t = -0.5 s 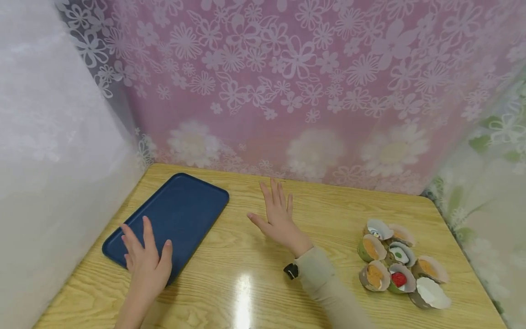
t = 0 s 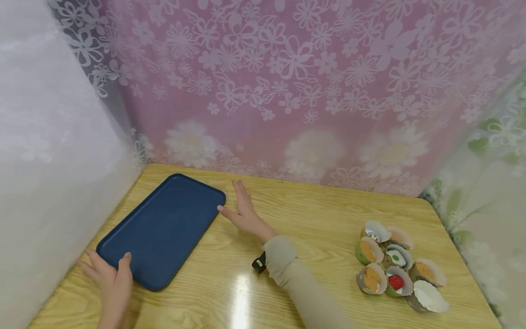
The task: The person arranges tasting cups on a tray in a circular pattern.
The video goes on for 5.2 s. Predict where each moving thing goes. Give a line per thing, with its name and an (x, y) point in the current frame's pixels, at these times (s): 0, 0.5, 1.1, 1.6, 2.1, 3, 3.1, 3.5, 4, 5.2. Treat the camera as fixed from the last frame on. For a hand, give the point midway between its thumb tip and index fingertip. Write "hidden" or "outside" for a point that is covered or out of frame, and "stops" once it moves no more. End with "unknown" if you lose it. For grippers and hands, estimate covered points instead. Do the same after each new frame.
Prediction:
dark blue tray: (161, 230) (161, 231) (160, 231) (162, 232) (171, 231) (196, 232) (199, 232) (216, 233) (238, 232) (244, 232)
left hand: (112, 250) (108, 259) (119, 257) (123, 255) (133, 250) (154, 238) (157, 237) (174, 232) (195, 225) (200, 217)
right hand: (233, 192) (222, 194) (223, 193) (222, 197) (229, 200) (256, 219) (259, 222) (274, 234) (289, 245) (299, 216)

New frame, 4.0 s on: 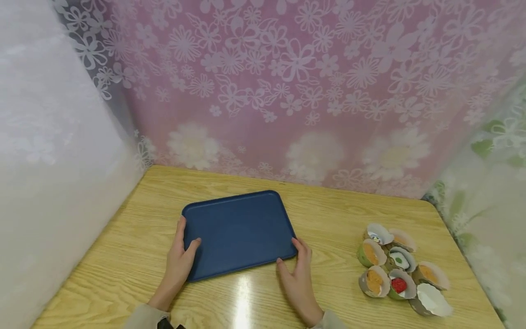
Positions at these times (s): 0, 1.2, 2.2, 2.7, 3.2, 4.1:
dark blue tray: (239, 234) (245, 234) (264, 245) (276, 253) (281, 255) (282, 255)
left hand: (197, 226) (202, 219) (229, 219) (242, 226) (248, 228) (248, 229)
right hand: (290, 247) (301, 218) (319, 241) (331, 252) (335, 253) (340, 252)

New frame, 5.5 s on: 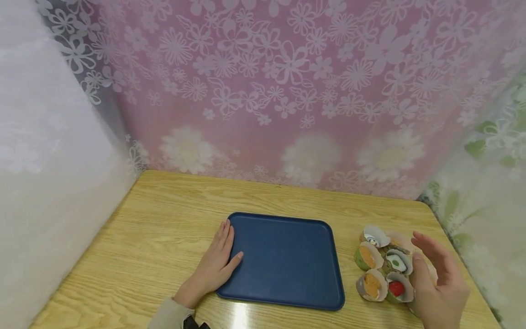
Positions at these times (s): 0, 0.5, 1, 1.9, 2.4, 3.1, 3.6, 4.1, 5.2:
paper cup with white filling: (429, 303) (429, 303) (429, 303) (429, 303) (429, 305) (429, 309) (433, 311) hidden (400, 246)
right hand: (423, 242) (455, 258) (457, 275) (452, 287) (447, 292) (433, 305) (430, 304) unknown

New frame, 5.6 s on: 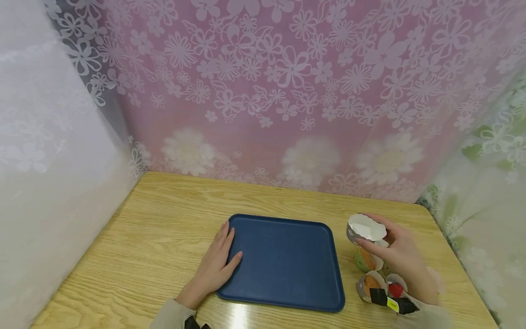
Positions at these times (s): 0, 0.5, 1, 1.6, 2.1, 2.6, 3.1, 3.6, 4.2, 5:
paper cup with white filling: (366, 229) (321, 218) (293, 216) (286, 226) stops
right hand: (364, 226) (321, 215) (292, 213) (286, 223) (288, 224) (287, 224) (292, 222) (305, 215) (358, 207) (438, 237)

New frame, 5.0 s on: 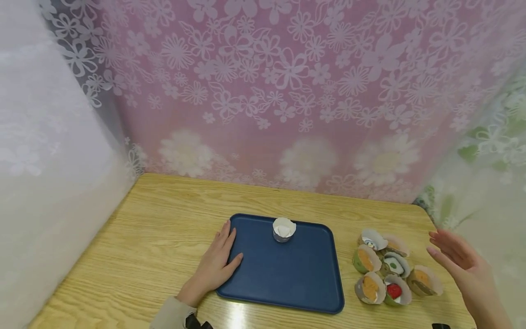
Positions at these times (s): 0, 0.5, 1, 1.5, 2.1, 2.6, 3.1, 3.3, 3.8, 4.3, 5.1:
paper cup with orange filling: (425, 281) (425, 281) (426, 281) (426, 282) (431, 285) (440, 275) (414, 254) (396, 245) (351, 232) (318, 231) (283, 231)
right hand: (436, 239) (434, 257) (423, 268) (423, 276) (429, 277) (436, 266) (410, 246) (394, 238) (350, 227) (319, 229) (285, 229)

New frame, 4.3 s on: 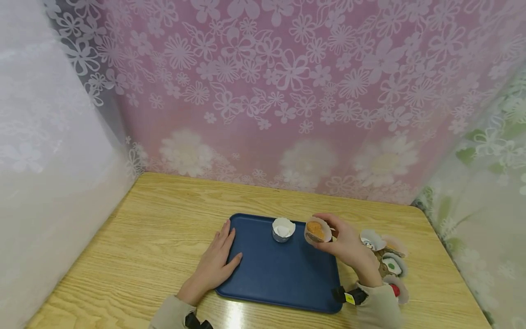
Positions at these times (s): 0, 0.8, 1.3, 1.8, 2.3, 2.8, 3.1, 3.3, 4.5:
paper cup with orange filling: (317, 231) (283, 230) (269, 234) (264, 238) stops
right hand: (318, 229) (285, 229) (269, 233) (266, 237) (267, 236) (272, 227) (288, 218) (309, 213) (416, 268)

